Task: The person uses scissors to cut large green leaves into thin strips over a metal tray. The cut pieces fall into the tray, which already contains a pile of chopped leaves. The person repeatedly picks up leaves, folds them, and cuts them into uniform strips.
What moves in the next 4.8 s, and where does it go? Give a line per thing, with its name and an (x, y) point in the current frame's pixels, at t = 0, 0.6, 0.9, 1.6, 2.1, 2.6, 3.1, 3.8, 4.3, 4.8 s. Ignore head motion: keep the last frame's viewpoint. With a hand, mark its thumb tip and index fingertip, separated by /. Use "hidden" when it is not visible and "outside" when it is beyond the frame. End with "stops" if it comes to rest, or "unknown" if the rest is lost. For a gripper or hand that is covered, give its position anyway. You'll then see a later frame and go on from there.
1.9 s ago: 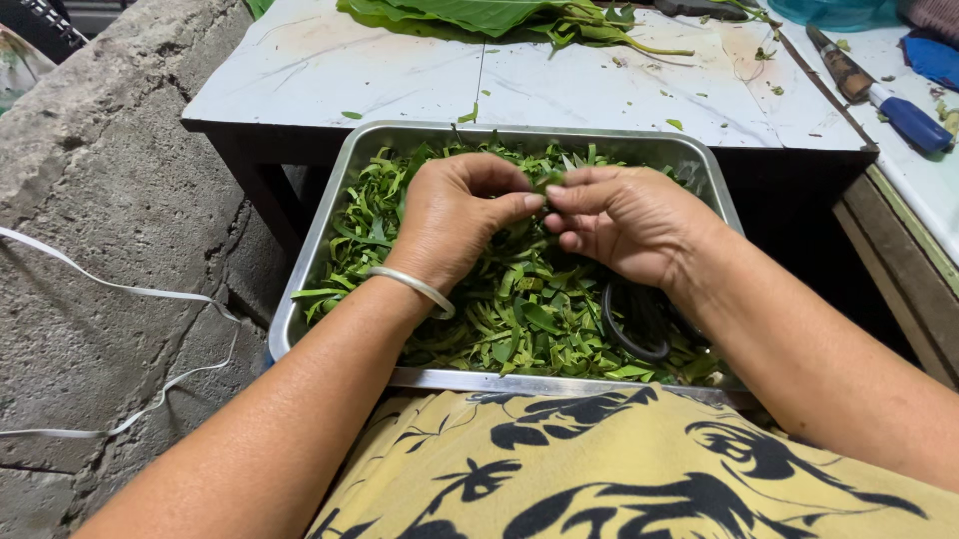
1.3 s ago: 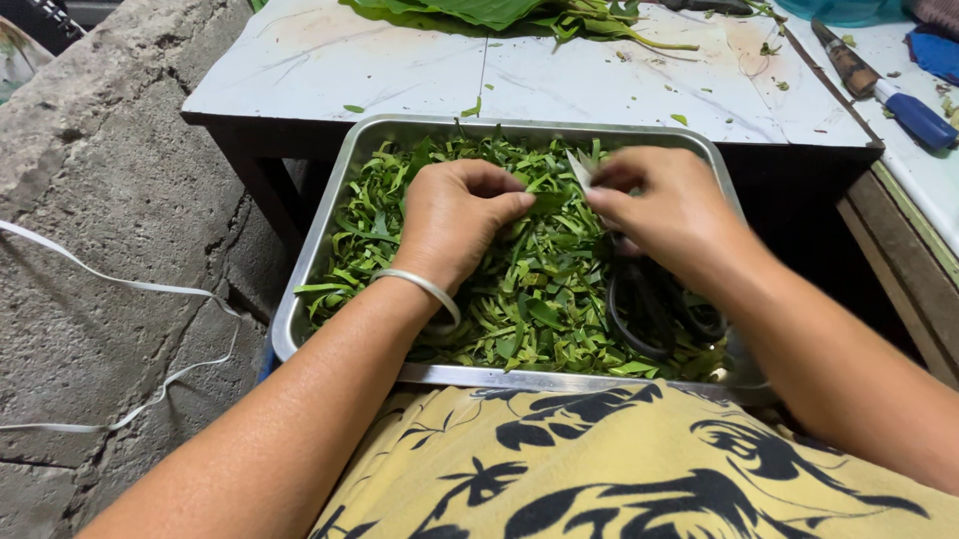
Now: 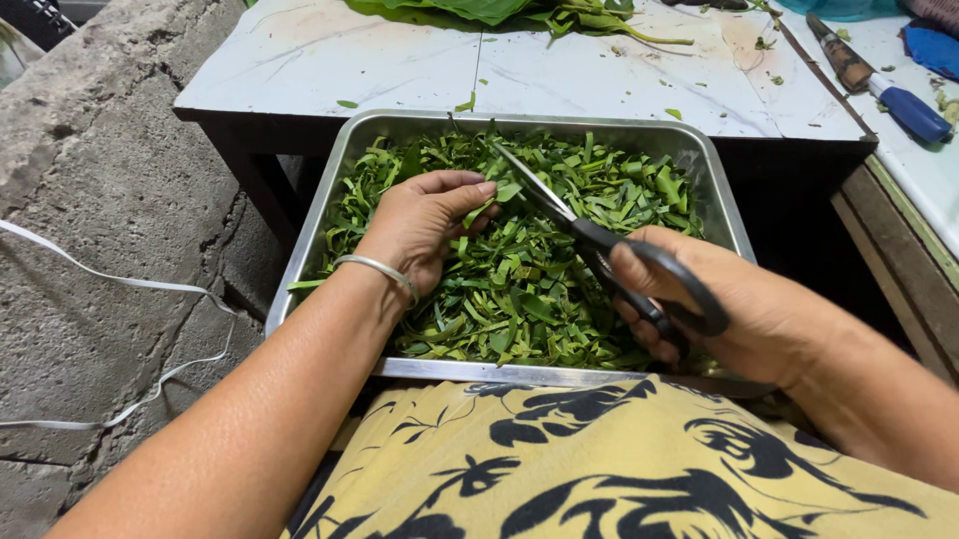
black-handled scissors: (596, 243) (598, 245) (586, 243) (582, 244) (602, 250) (597, 257) (596, 251) (601, 263) (609, 258) (600, 250)
small green leaf piece: (501, 195) (497, 190) (495, 199) (489, 203) (477, 198) hidden hidden hidden hidden hidden
left hand: (487, 189)/(485, 181) (484, 186)/(478, 181) (490, 192)/(483, 188) (486, 190)/(479, 186) (507, 222)/(483, 176) (494, 206)/(481, 186) (498, 208)/(477, 184) (474, 225)/(471, 201) (487, 198)/(481, 185) (489, 201)/(485, 185)
right hand: (626, 253)/(635, 287) (628, 245)/(636, 309) (592, 266)/(606, 281) (593, 265)/(609, 282) (625, 262)/(636, 301) (636, 277)/(636, 314) (598, 284)/(610, 286) (617, 278)/(620, 301) (645, 269)/(643, 316) (609, 274)/(617, 295)

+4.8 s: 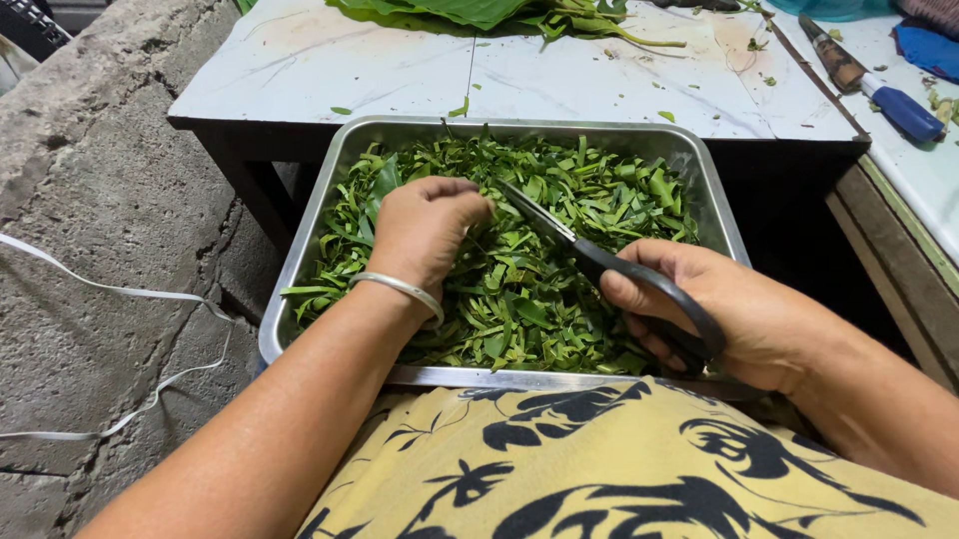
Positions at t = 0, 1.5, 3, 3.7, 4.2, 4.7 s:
black-handled scissors: (593, 256) (602, 257) (589, 257) (583, 256) (592, 286) (602, 318)
pointed green leaf: (384, 181) (384, 181) (420, 180) (420, 175) (510, 174) (506, 164)
left hand: (485, 207)/(481, 191) (476, 191)/(470, 182) (413, 194)/(411, 167) (435, 188)/(418, 185) (527, 187)/(524, 188) (523, 187)/(517, 200)
right hand: (605, 279)/(613, 300) (628, 271)/(638, 311) (579, 299)/(597, 280) (589, 311)/(608, 272) (535, 228)/(528, 218) (541, 207)/(548, 202)

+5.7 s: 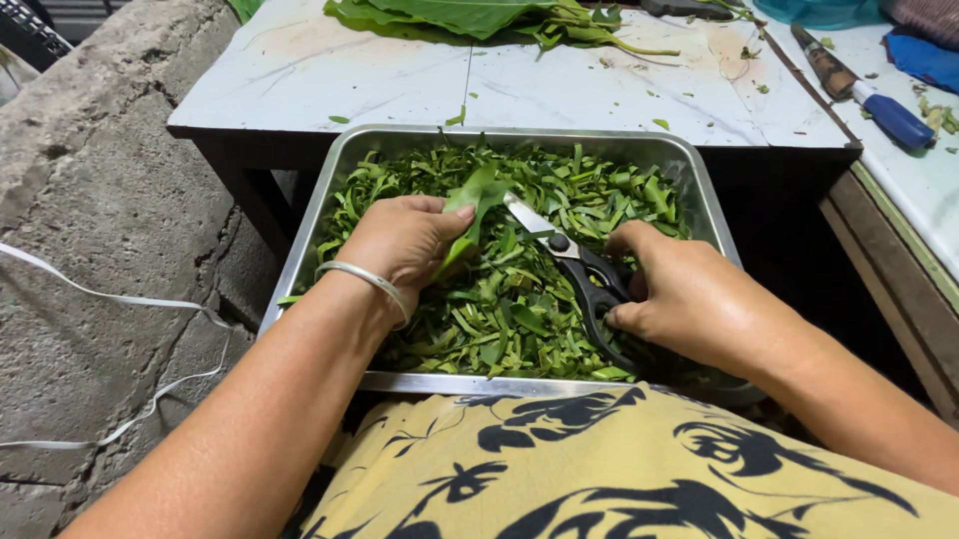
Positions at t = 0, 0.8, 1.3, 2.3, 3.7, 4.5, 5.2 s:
black-handled scissors: (578, 264) (582, 246) (585, 246) (575, 254) (568, 260) (563, 265) (558, 269)
pointed green leaf: (474, 207) (458, 200) (456, 204) (450, 206) (450, 214) (453, 230) (469, 214)
left hand: (476, 203)/(475, 206) (455, 187)/(455, 194) (452, 199)/(449, 205) (447, 200)/(444, 208) (457, 196)/(466, 208) (465, 202)/(468, 215) (482, 206)/(483, 210)
right hand: (608, 318)/(614, 247) (618, 251)/(623, 295) (621, 257)/(630, 297) (606, 266)/(604, 309) (590, 273)/(575, 288) (588, 278)/(569, 291) (573, 316)/(581, 285)

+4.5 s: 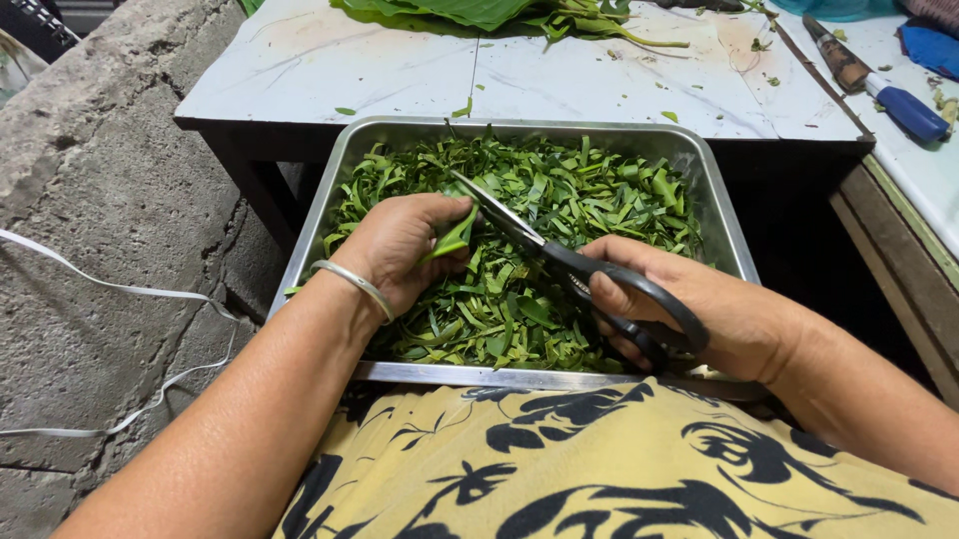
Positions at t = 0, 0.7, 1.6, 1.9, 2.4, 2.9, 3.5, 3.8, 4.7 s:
black-handled scissors: (566, 262) (561, 266) (546, 266) (559, 265) (561, 242) (567, 242) (552, 255) (566, 252) (550, 246)
pointed green leaf: (456, 228) (472, 211) (470, 192) (467, 196) (462, 183) (461, 184) (464, 194) (458, 193) (467, 203)
left hand: (468, 199)/(470, 212) (484, 203)/(485, 207) (458, 209)/(457, 210) (453, 210)/(447, 218) (455, 195)/(451, 207) (453, 199)/(446, 207) (456, 207)/(451, 214) (450, 204)/(446, 214) (461, 213)/(458, 220)
right hand: (592, 276)/(572, 289) (576, 314)/(584, 283) (562, 309)/(581, 267) (591, 313)/(575, 254) (586, 254)/(586, 282) (582, 262)/(581, 275) (565, 278)/(573, 288) (595, 262)/(601, 308) (573, 257)/(576, 293)

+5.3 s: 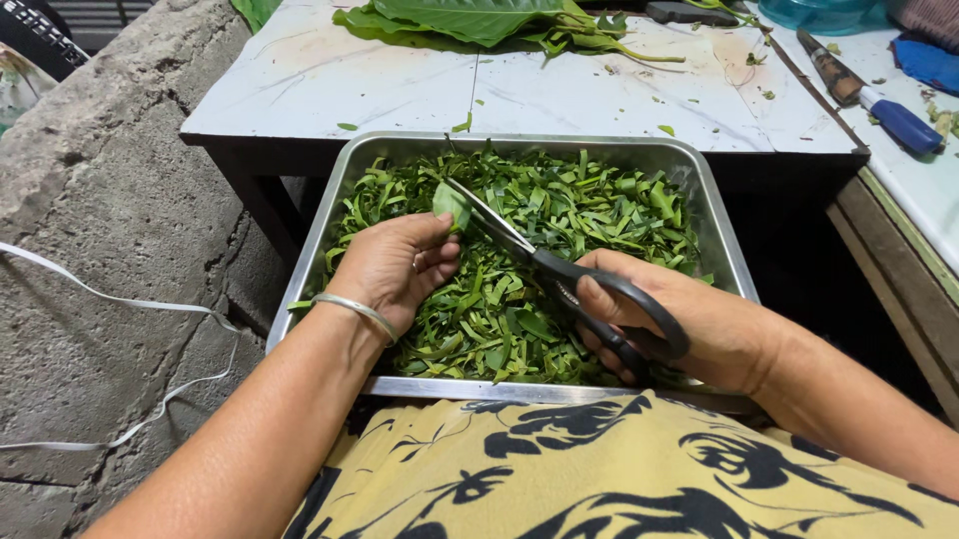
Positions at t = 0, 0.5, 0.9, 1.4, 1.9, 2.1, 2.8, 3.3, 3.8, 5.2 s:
pointed green leaf: (451, 207) (454, 216) (448, 205) (455, 218) (464, 222) (447, 208) (453, 212) (450, 210) (454, 205) (453, 220)
left hand: (448, 216)/(447, 224) (451, 221)/(450, 228) (444, 214)/(441, 216) (450, 219)/(443, 219) (454, 224)/(456, 223) (435, 217)/(437, 208) (441, 218)/(441, 210) (436, 218)/(437, 202) (445, 214)/(442, 204) (455, 221)/(445, 210)
right hand: (585, 279)/(580, 313) (573, 290)/(572, 310) (566, 286)/(560, 301) (560, 309)/(557, 299) (552, 304)/(553, 297) (571, 288)/(563, 302) (558, 293)/(555, 303) (560, 307)/(559, 304) (557, 282)/(564, 309) (557, 294)/(565, 314)

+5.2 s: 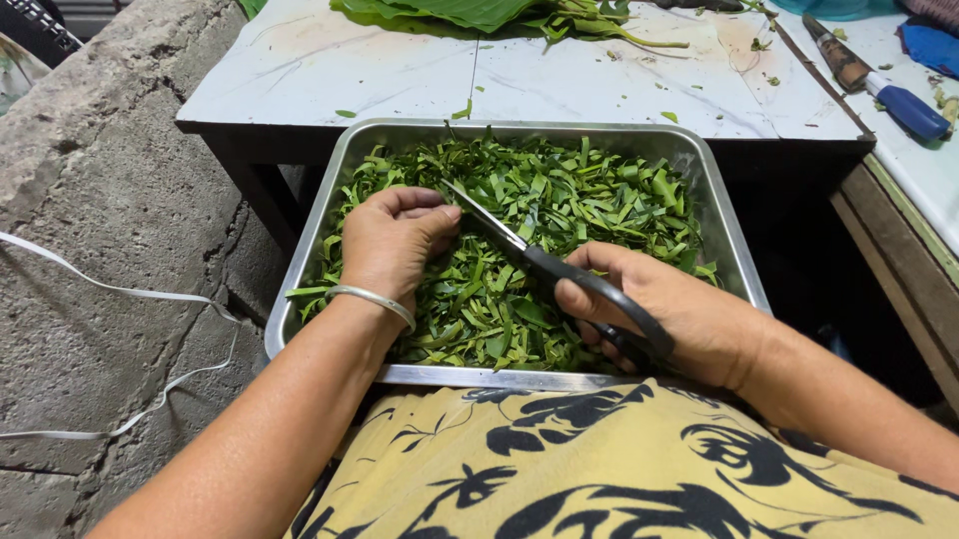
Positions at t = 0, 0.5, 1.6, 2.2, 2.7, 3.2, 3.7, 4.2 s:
black-handled scissors: (547, 264) (557, 259) (549, 264) (551, 268) (550, 266) (557, 286) (553, 405) (553, 405)
left hand: (455, 209)/(445, 198) (439, 208)/(440, 191) (446, 213)/(437, 204) (448, 211)/(435, 204) (449, 209)/(441, 196) (478, 225)/(471, 221) (499, 276)/(498, 264) (519, 251)/(518, 245)
right hand: (559, 283)/(566, 303) (580, 274)/(592, 314) (561, 279)/(562, 305) (569, 285)/(571, 309) (557, 296)/(569, 299) (595, 325)/(580, 269) (561, 306)/(555, 293) (549, 183)/(551, 175)

